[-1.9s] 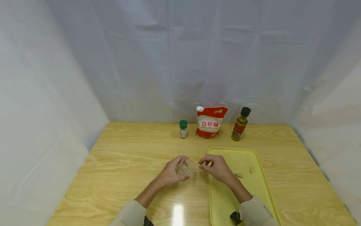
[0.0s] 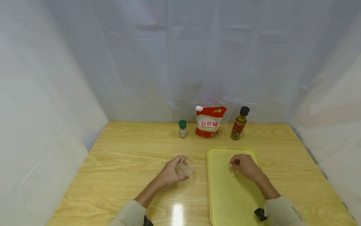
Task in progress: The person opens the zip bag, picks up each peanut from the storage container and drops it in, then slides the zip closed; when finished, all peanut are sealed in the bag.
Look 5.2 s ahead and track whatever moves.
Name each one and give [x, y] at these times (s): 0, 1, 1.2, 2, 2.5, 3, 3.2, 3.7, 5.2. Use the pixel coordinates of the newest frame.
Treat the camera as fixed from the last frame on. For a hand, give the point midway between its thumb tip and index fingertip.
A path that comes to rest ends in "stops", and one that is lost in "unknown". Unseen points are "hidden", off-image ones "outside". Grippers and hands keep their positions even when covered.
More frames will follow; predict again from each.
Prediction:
peanut in shell: [231, 166] [192, 164] [193, 163] hidden hidden hidden hidden hidden hidden
peanut in shell: [233, 173] [233, 173] [233, 173] hidden hidden [232, 172] [231, 171] [213, 166] hidden
right hand: [224, 163] [188, 162] [189, 161] [212, 163] [223, 169] [225, 171] [224, 169] [208, 163] [208, 163]

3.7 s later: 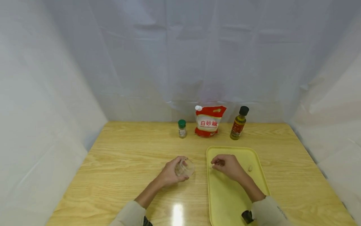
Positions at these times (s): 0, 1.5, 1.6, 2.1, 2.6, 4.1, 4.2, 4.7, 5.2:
peanut in shell: [250, 168] [250, 168] [250, 168] [250, 169] [250, 169] [205, 161] [200, 161] [190, 167] hidden
right hand: [207, 163] [208, 163] [212, 163] [230, 165] [242, 168] [200, 160] [195, 160] [185, 165] [183, 174]

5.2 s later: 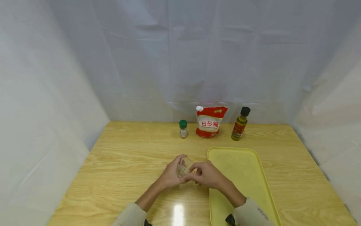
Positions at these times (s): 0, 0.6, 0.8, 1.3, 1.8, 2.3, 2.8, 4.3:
clear plastic zip bag: [184, 169] [183, 179] [183, 177] [185, 174] stops
left hand: [184, 165] [175, 162] [173, 162] [171, 160] [172, 159] [176, 160] [178, 162] [171, 165]
right hand: [183, 174] [189, 165] [189, 163] [191, 159] [191, 160] [187, 160] [183, 162] [191, 163]

